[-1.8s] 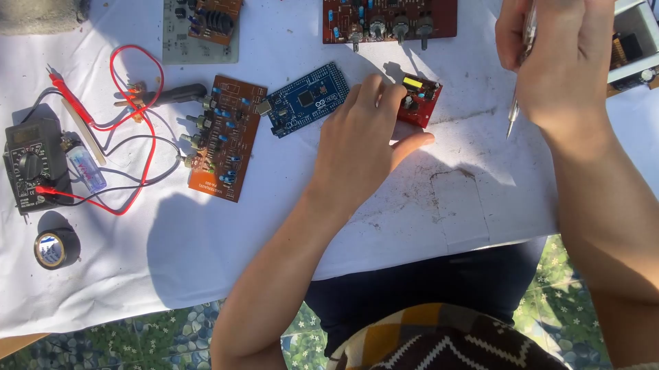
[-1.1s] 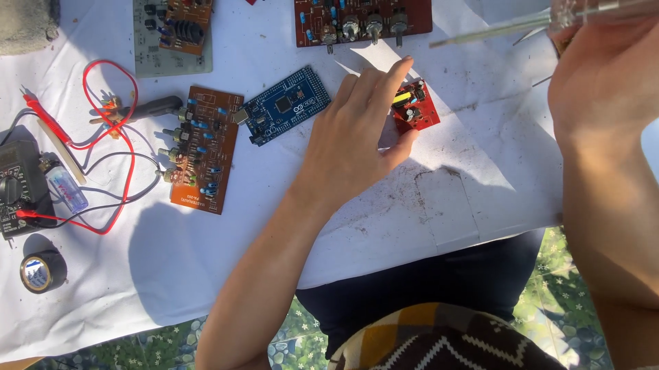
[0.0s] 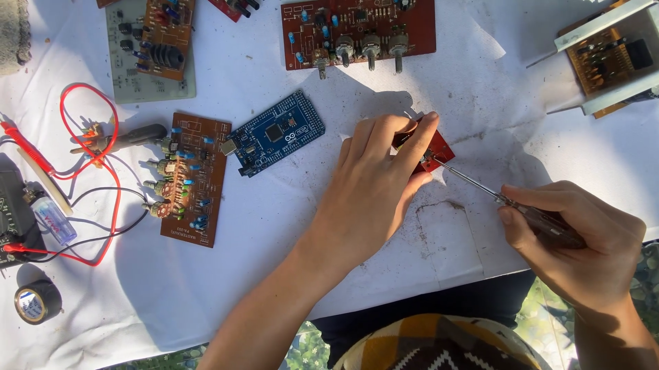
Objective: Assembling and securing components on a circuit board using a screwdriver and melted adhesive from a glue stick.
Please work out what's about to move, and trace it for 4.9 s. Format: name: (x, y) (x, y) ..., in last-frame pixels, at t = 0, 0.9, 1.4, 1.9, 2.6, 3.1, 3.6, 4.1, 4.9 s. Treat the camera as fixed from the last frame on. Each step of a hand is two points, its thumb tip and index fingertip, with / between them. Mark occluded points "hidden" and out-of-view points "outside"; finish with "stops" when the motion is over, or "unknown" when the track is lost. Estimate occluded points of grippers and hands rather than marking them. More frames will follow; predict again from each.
clear-handled tester screwdriver: (510, 203) (499, 213) (497, 209) (516, 212) (501, 205) (603, 196) (512, 102) (496, 116) (486, 122)
left hand: (428, 173)/(433, 120) (427, 171)/(434, 119) (425, 171)/(435, 118) (430, 177)/(435, 120) (427, 176)/(433, 121) (422, 175)/(435, 110) (422, 177)/(431, 140) (413, 172)/(423, 148) (414, 170)/(421, 145)
right hand: (502, 214)/(510, 192) (490, 218)/(500, 203) (489, 214)/(497, 202) (510, 213)/(516, 200) (495, 210)/(503, 195) outside/(647, 176) (572, 109)/(486, 125) (533, 140)/(475, 133) (517, 150)/(473, 138)

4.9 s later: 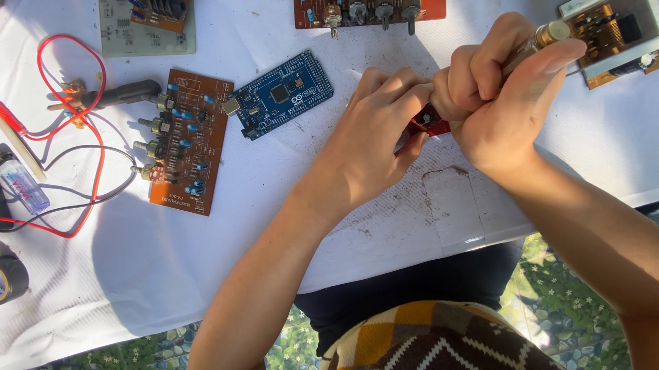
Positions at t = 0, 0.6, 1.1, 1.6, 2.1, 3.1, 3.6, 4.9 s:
clear-handled tester screwdriver: (518, 56) (484, 86) (533, 80) (546, 178) (492, 189) (498, 177) stops
small red circuit board: (429, 119) (422, 125) (429, 115) (435, 111) stops
left hand: (422, 134)/(432, 107) (417, 131)/(425, 120) (410, 130)/(437, 93) (431, 133)/(436, 87) (428, 132)/(439, 82) (430, 127)/(441, 82) (429, 128)/(439, 81) (431, 134)/(442, 83)
right hand: (565, 61)/(493, 87) (525, 89)/(475, 109) (575, 57)/(537, 81) (537, 181)/(508, 158) (487, 182)/(471, 171) (492, 165)/(472, 160) (496, 169)/(474, 168) (498, 171)/(475, 166)

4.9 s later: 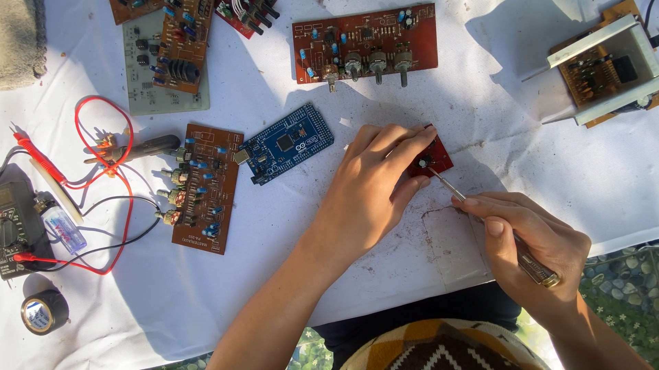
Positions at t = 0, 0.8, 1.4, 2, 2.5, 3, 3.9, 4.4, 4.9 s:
clear-handled tester screwdriver: (491, 223) (489, 224) (488, 221) (489, 221) (485, 222) (497, 221) (483, 228) (478, 231) (476, 229)
right hand: (489, 217)/(469, 209) (485, 218)/(467, 210) (484, 217)/(465, 209) (486, 216)/(465, 206) (479, 213)/(456, 208) (500, 207)/(471, 203) (478, 219)/(464, 214) (468, 224)/(459, 214) (466, 222)/(457, 212)

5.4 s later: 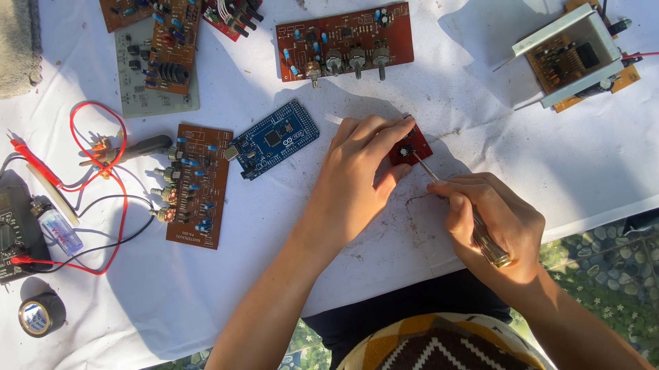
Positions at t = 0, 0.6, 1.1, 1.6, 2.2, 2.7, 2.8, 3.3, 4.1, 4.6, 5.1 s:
clear-handled tester screwdriver: (460, 206) (567, 188) (436, 130) (460, 90) (497, 102) (493, 105) (494, 105) (496, 104) (495, 115) (517, 168) (518, 164)
small red circuit board: (410, 146) (407, 154) (405, 151) (411, 138) (418, 131) (415, 131) (417, 131) (420, 129) (418, 128) (438, 175) (440, 161)
small black connector component: hidden (359, 201) (356, 191) (379, 161) (402, 156) (418, 147) (420, 149) (421, 146) (414, 151) (414, 195) (403, 162)
left hand: (403, 165)/(411, 123) (365, 163)/(377, 138) (355, 198)/(360, 186) (373, 166)/(375, 150) (390, 163)/(397, 155) (396, 154)/(402, 148) (395, 155)/(404, 152) (399, 159)/(403, 151) (403, 157)/(404, 145) (391, 187)/(398, 190) (405, 187)/(395, 151)
right hand: (458, 192)/(436, 190) outside/(540, 169) (413, 171)/(397, 129) (415, 117)/(406, 113) (441, 96)/(432, 94) (434, 96)/(428, 101) (436, 96)/(430, 101) (440, 95)/(432, 99) (445, 101)/(434, 105) (454, 168)/(449, 134) (439, 171)/(451, 132)

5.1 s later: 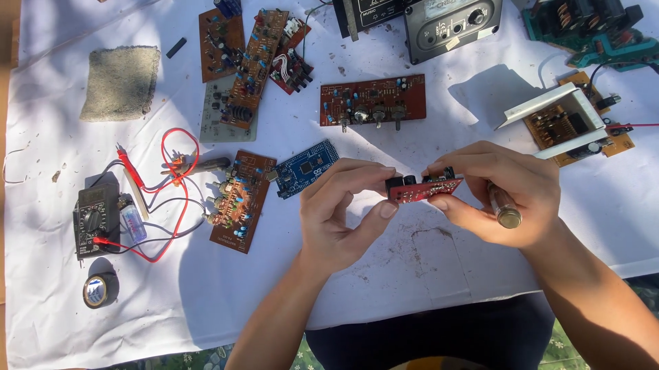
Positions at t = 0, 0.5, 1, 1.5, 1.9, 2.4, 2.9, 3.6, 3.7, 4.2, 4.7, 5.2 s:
clear-handled tester screwdriver: (499, 202) (493, 196) (501, 173) (485, 171) (477, 162) (423, 179) (429, 180) stops
small red circuit board: (423, 188) (419, 183) (422, 163) (413, 164) (387, 161) (373, 230) (374, 240) (362, 238) stops
small black connector component: (393, 185) (388, 176) (392, 166) hidden hidden hidden hidden (342, 246) stops
left hand: (393, 203)/(387, 176) (381, 189)/(386, 166) (362, 168)/(390, 153) (376, 170)/(393, 166) (357, 163)/(363, 164) (351, 221)/(358, 210) (350, 237)/(354, 231) (341, 269)/(325, 227) (346, 268)/(323, 226) (348, 257)/(322, 219) stops
right hand: (428, 199)/(437, 170) (431, 193)/(435, 163) (441, 170)/(437, 162) (431, 174)/(430, 167) (436, 158)/(427, 146) (415, 182)/(407, 168) (374, 262)/(357, 225) (380, 255)/(353, 215) (379, 256)/(353, 214) (381, 249)/(354, 210) (381, 253)/(352, 212) (376, 257)/(345, 204)

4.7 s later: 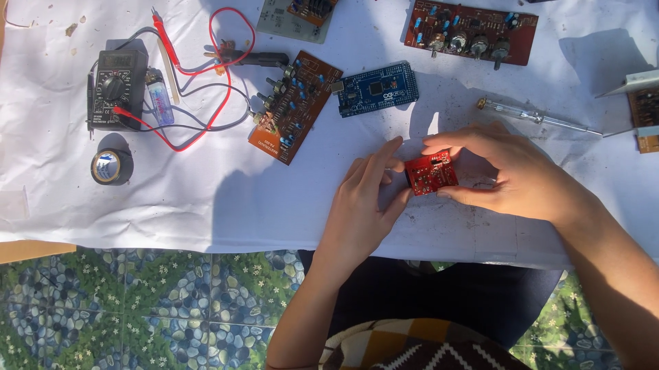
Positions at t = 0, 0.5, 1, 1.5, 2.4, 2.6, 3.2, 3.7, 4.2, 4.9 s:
clear-handled tester screwdriver: (539, 117) (539, 117) (539, 117) (539, 117) (539, 117) (531, 117) (401, 169) (359, 196) (356, 194) (374, 189)
small red circuit board: (431, 173) (431, 173) (430, 174) (431, 176) (433, 176) (432, 176) (407, 196) (424, 180) (430, 179) (448, 193)
small black connector component: (408, 178) (406, 178) (406, 178) (407, 180) (409, 181) (408, 180) (407, 178) (406, 176) (419, 169) (428, 183)
left hand: (409, 193)/(399, 144) (407, 193)/(398, 144) (407, 191)/(395, 143) (410, 193)/(383, 133) (410, 192)/(392, 138) (409, 192)/(391, 137) (394, 212)/(382, 172) (342, 200)/(356, 190) (349, 196)/(363, 188) (370, 190)/(383, 180)
right hand: (442, 195)/(426, 145) (437, 197)/(427, 132) (438, 196)/(425, 138) (438, 196)/(423, 137) (459, 170)/(459, 113) (508, 116)/(511, 88) (403, 170)/(407, 154) (413, 198)/(396, 164) (421, 181)/(411, 159) (431, 192)/(422, 172)

